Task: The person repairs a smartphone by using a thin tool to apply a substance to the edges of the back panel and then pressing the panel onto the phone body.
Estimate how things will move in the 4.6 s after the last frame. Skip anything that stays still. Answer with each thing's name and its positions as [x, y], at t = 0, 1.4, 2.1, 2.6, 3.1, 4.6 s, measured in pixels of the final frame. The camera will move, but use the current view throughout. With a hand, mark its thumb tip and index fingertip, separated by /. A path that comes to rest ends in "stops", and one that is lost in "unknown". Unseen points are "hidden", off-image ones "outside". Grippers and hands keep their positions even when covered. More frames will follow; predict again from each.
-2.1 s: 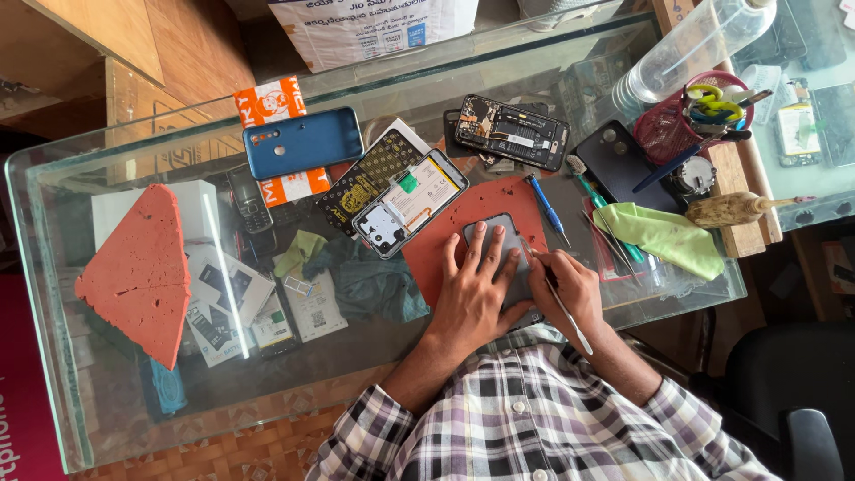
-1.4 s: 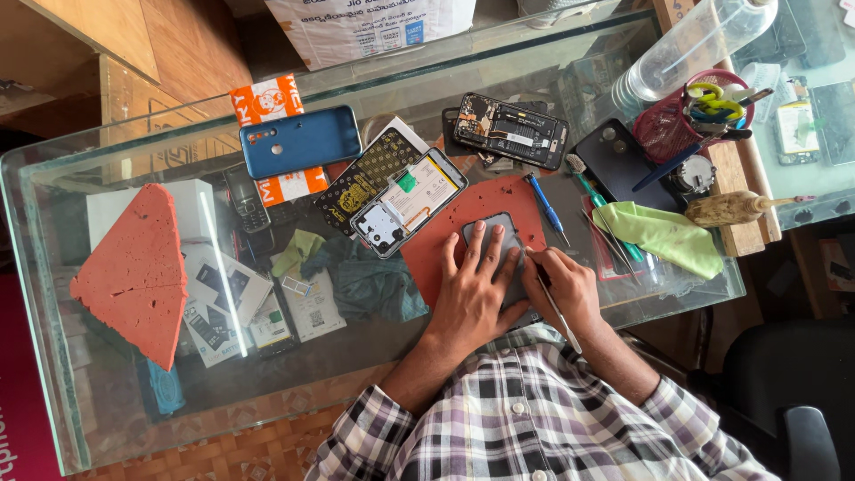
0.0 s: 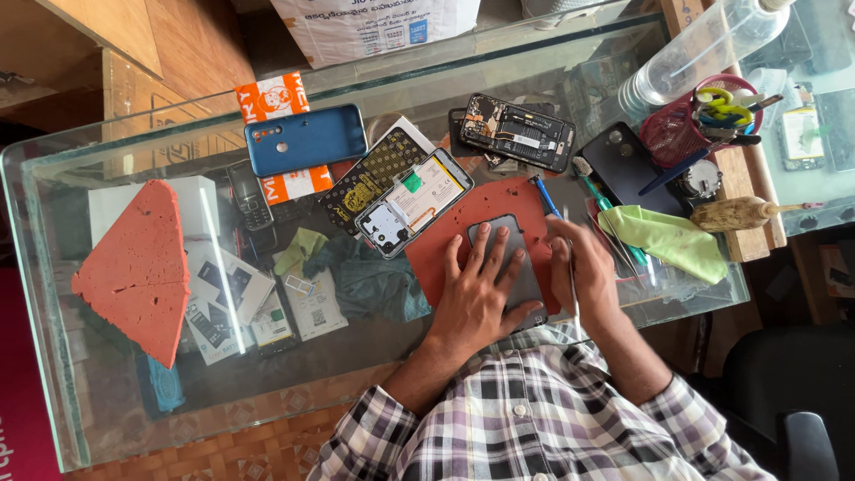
thin metal pry tool: [572, 274] [567, 290] [553, 294] stops
right hand: [556, 237]/[551, 218] [544, 267]/[542, 255] [532, 269]/[533, 253] [535, 267]/[537, 254] [532, 266]/[531, 251] [529, 259]/[533, 252]

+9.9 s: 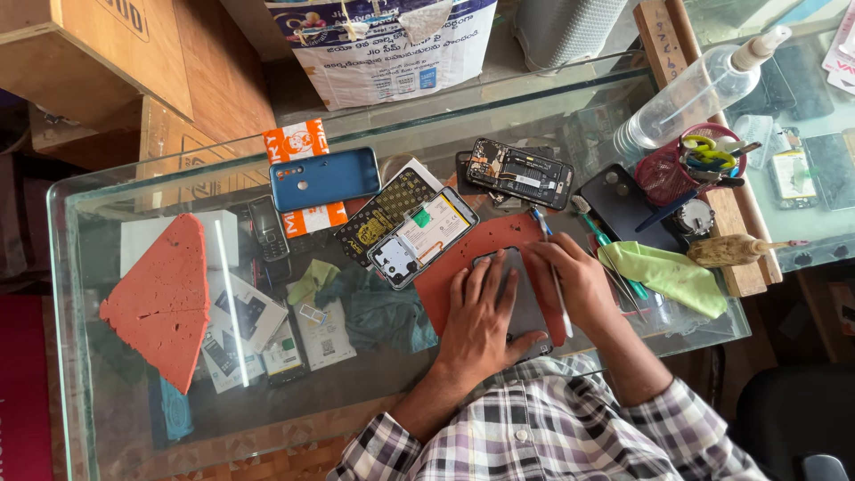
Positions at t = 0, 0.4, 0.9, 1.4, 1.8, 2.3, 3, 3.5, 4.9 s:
thin metal pry tool: [556, 277] [537, 275] [543, 262] [542, 252] [583, 239] [599, 299] [598, 311] [595, 342] [545, 289]
left hand: [545, 335]/[510, 271] [543, 338]/[508, 270] [544, 335]/[507, 268] [543, 335]/[511, 273] [562, 336]/[509, 276] [559, 332]/[550, 287] [531, 318]/[511, 284] [514, 370]/[538, 309] [524, 322]/[509, 292]
right hand: [539, 263]/[532, 247] [520, 250]/[529, 242] [523, 255]/[527, 245] [523, 238]/[534, 228] [560, 235]/[561, 206] [581, 285]/[568, 268] [577, 286]/[568, 266] [573, 322]/[565, 315] [527, 284]/[529, 276]

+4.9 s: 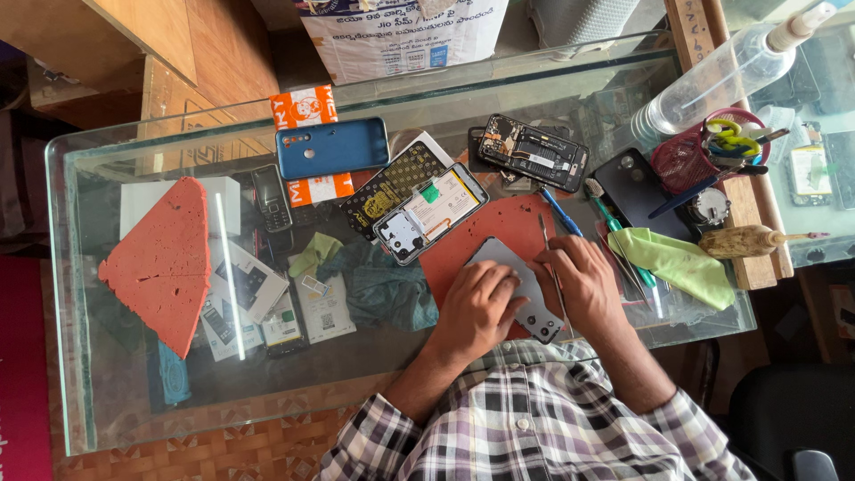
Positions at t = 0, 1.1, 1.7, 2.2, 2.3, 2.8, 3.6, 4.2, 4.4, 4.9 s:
grey phone back panel: [513, 290] [500, 296] [489, 292] stops
thin metal pry tool: [554, 274] [611, 319] [579, 330] [569, 331] [576, 331] [570, 333] [582, 327] stops
left hand: [531, 307]/[517, 275] [543, 326]/[517, 271] [528, 312]/[530, 271] stops
right hand: [536, 268]/[539, 260] [591, 294]/[587, 285] [559, 306]/[554, 284] [554, 300]/[549, 280] [556, 299]/[553, 281] [553, 305]/[550, 292] [564, 294]/[562, 298] [558, 295]/[555, 293] stops

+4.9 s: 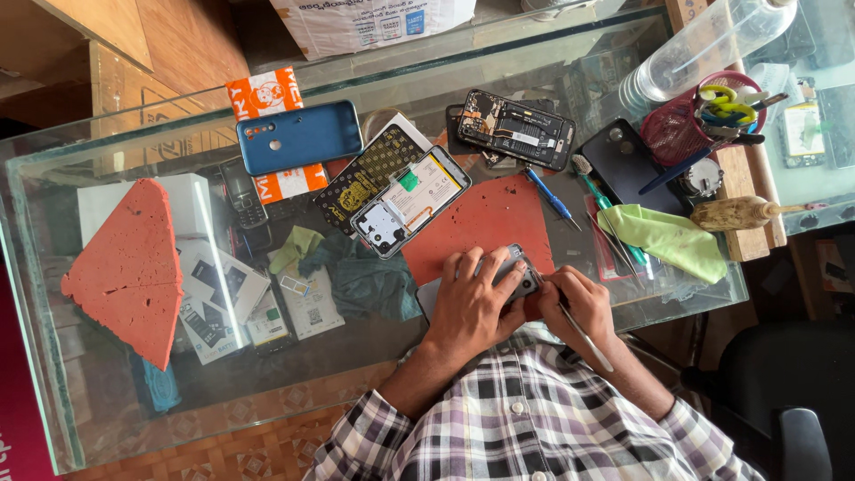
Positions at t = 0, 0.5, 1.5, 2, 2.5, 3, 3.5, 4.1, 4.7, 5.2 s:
thin metal pry tool: [569, 315] [570, 317] [563, 308] [565, 308] [567, 301] [567, 302] [563, 300] [560, 298] [563, 305] [561, 306]
right hand: [548, 282]/[547, 283] [548, 282]/[545, 281] [539, 277]/[536, 269] [539, 276]/[538, 273] [536, 270]/[532, 263] [537, 272]/[535, 268] stops

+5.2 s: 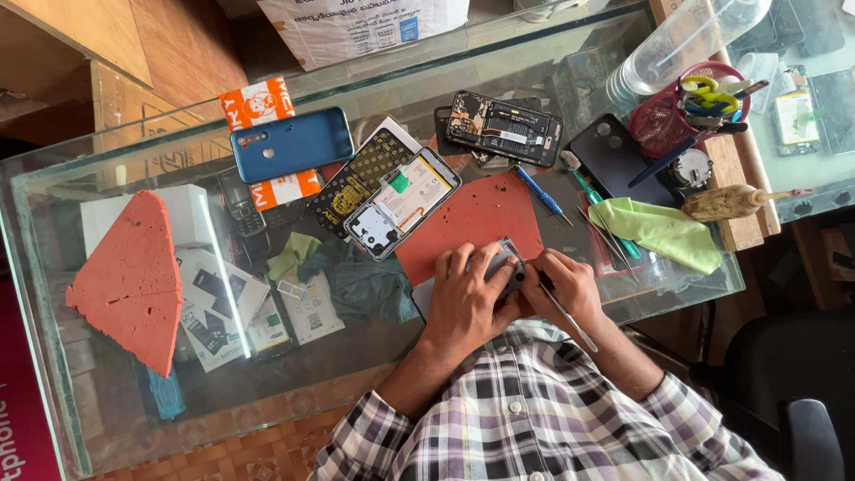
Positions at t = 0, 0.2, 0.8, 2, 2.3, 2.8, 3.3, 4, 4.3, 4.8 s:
thin metal pry tool: [556, 302] [550, 302] [555, 302] [551, 294] [556, 290] [553, 284] [581, 314] [536, 269] [545, 258] [536, 260]
left hand: [514, 300]/[511, 261] [515, 299]/[511, 260] [515, 299]/[511, 260] [513, 297]/[509, 259] [513, 296]/[508, 258] [513, 294]/[507, 260] [518, 290]/[506, 257] [520, 290]/[489, 237] [524, 295]/[484, 235] [525, 303]/[479, 234]
right hand: [526, 268]/[530, 267] [523, 271]/[524, 265] [528, 266]/[527, 263] [527, 264]/[528, 261] [531, 262]/[532, 257] [529, 260]/[530, 249] [551, 280]/[549, 279] [515, 248]/[510, 226] [523, 227]/[527, 219] [523, 251]/[520, 233]

